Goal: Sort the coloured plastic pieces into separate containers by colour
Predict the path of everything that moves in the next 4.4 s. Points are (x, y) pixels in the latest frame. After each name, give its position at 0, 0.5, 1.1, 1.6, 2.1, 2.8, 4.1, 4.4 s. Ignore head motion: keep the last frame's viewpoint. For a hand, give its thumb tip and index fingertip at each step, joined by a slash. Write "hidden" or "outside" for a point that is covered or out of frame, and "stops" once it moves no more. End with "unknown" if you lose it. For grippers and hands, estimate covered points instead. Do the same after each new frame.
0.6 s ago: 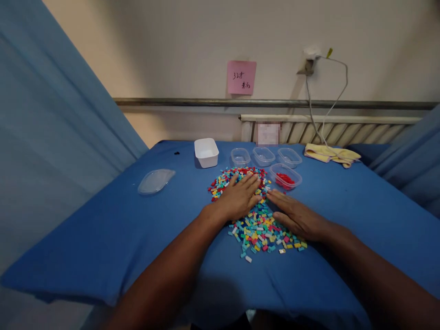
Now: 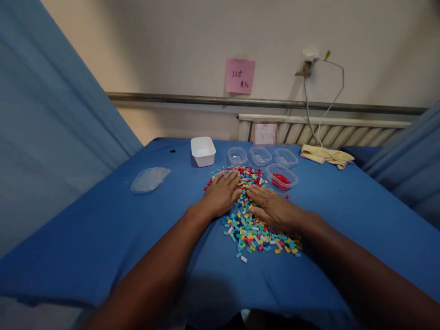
small red plastic piece: hidden hidden (257, 198) (282, 173) (289, 171) hidden hidden hidden
left hand: (242, 191)/(243, 178) (250, 202)/(249, 206) (209, 169)/(212, 168) (205, 161)/(210, 167) (206, 162)/(211, 168) (208, 163)/(213, 168) stops
right hand: (249, 213)/(244, 195) (292, 200)/(286, 204) (261, 201)/(256, 203) (283, 174)/(282, 173) (292, 173)/(290, 169) (267, 196)/(262, 193) (278, 183)/(274, 182) (281, 183)/(276, 181)

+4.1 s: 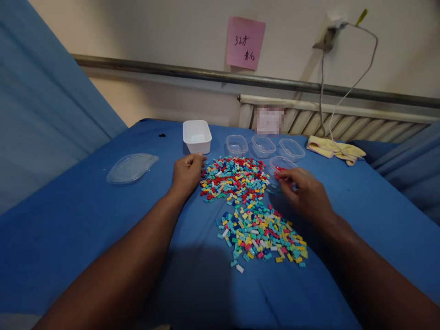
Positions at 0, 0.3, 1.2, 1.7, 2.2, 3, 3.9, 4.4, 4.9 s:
small red plastic piece: hidden hidden hidden hidden hidden (249, 196) (242, 202) (254, 190) (266, 178)
right hand: (282, 181)/(277, 179) (286, 181)/(279, 178) (265, 200)/(261, 200) (291, 175)/(288, 174) (259, 205)/(243, 199) (257, 201)/(251, 200) (247, 203)/(244, 203) (247, 204)/(244, 207) (269, 180)/(267, 180)

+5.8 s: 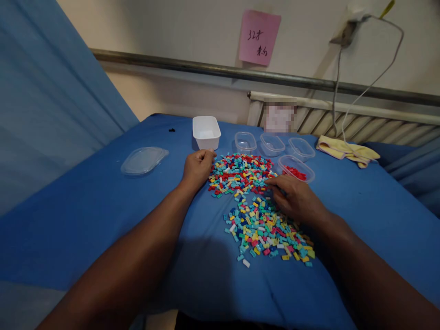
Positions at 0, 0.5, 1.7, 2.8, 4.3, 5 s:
small red plastic piece: hidden hidden (258, 190) hidden hidden (268, 178)
right hand: (273, 191)/(262, 185) (277, 193)/(263, 187) (265, 193)/(258, 191) (263, 192)/(259, 197) (255, 192)/(253, 194) (272, 183)/(268, 182)

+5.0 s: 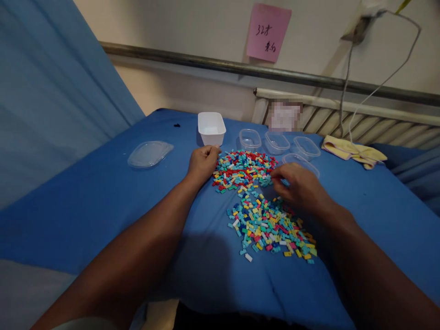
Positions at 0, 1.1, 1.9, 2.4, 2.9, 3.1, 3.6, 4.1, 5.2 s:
right hand: (276, 180)/(272, 179) (261, 188)/(259, 171) (263, 202)/(258, 182) (266, 221)/(258, 209) (261, 218)/(254, 208) (261, 203)/(258, 202) (256, 190)/(251, 190) (268, 181)/(262, 181) (266, 186)/(265, 190)

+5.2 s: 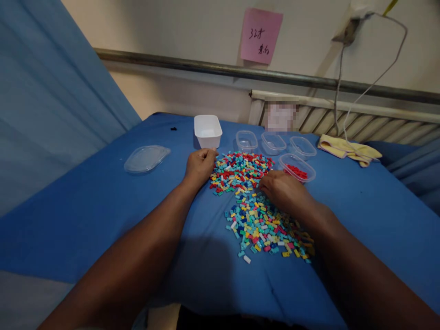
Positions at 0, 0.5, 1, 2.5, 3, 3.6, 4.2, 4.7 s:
small red plastic piece: hidden (262, 177) (302, 164) hidden hidden hidden hidden hidden
right hand: (264, 187)/(263, 191) (266, 181)/(264, 183) (304, 164)/(300, 160) (269, 179)/(264, 178) (276, 178)/(274, 177) (258, 185)/(251, 185) (263, 187)/(256, 189) (273, 178)/(272, 174)

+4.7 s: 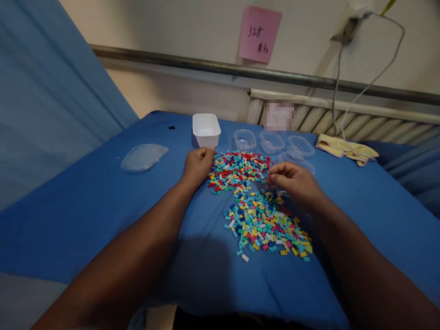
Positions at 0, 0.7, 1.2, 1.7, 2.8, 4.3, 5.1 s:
pile of mixed coloured plastic pieces: (254, 201) (256, 203) (249, 203) (248, 199) (248, 210) stops
left hand: (214, 147)/(216, 156) (232, 167)/(227, 155) (238, 169)/(233, 155) (226, 154)/(227, 150) (220, 148)/(225, 158) (223, 149)/(226, 159) (225, 151)/(227, 149)
right hand: (271, 177)/(271, 173) (266, 192)/(263, 175) (246, 230)/(244, 195) (211, 259)/(211, 209) (259, 198)/(248, 199) (258, 189)/(251, 187) (255, 197)/(251, 197)

